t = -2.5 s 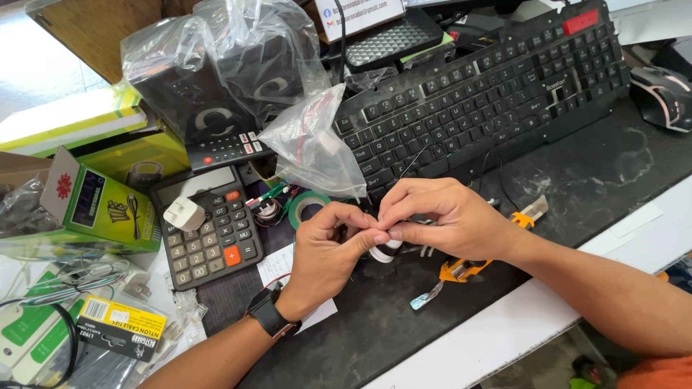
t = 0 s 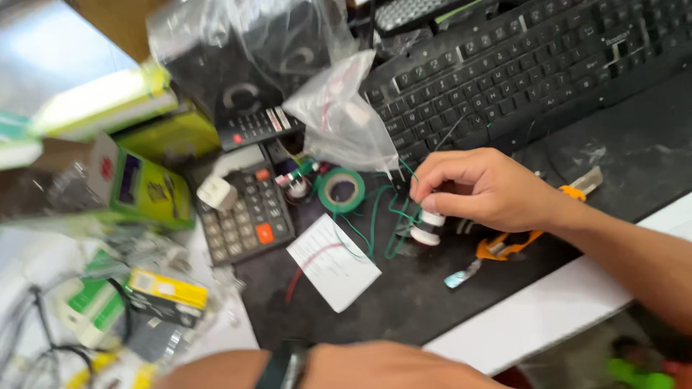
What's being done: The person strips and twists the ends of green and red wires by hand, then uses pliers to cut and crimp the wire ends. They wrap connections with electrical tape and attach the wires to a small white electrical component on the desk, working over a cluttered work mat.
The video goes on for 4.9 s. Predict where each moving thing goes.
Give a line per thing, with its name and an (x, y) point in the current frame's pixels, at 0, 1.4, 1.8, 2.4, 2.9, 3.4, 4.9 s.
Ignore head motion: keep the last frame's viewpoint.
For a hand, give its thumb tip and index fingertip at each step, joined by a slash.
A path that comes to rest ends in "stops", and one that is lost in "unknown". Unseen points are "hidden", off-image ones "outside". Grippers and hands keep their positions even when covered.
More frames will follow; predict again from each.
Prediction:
small white and black switch component: (428, 227) (438, 182) (429, 184) (403, 171) (410, 177) (404, 181) (411, 186)
thin green wire: (396, 207) (442, 146) (458, 117) (472, 145) (473, 180) (461, 185) (453, 192)
right hand: (433, 206)/(424, 204) (456, 149)/(445, 141) (461, 138)/(457, 132) (493, 107)/(493, 95) (484, 131)/(480, 116) (473, 158)/(467, 155) (455, 167)/(446, 163)

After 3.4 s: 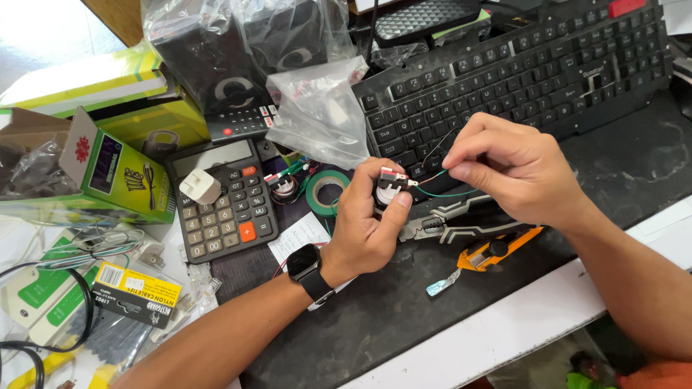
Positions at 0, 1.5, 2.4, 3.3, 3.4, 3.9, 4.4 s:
thin green wire: (446, 194) (438, 201) (429, 193) stops
left hand: (404, 194)/(398, 172) (410, 198)/(405, 177) (422, 198)/(411, 180) (405, 197)/(410, 182) (405, 197)/(410, 181) (407, 190)/(410, 179) (408, 188)/(408, 180)
right hand: (458, 170)/(453, 167) (441, 177)/(433, 172) (436, 208)/(429, 180) (431, 200)/(429, 176) (432, 196)/(430, 174) (433, 186)/(433, 170) (435, 183)/(437, 172)

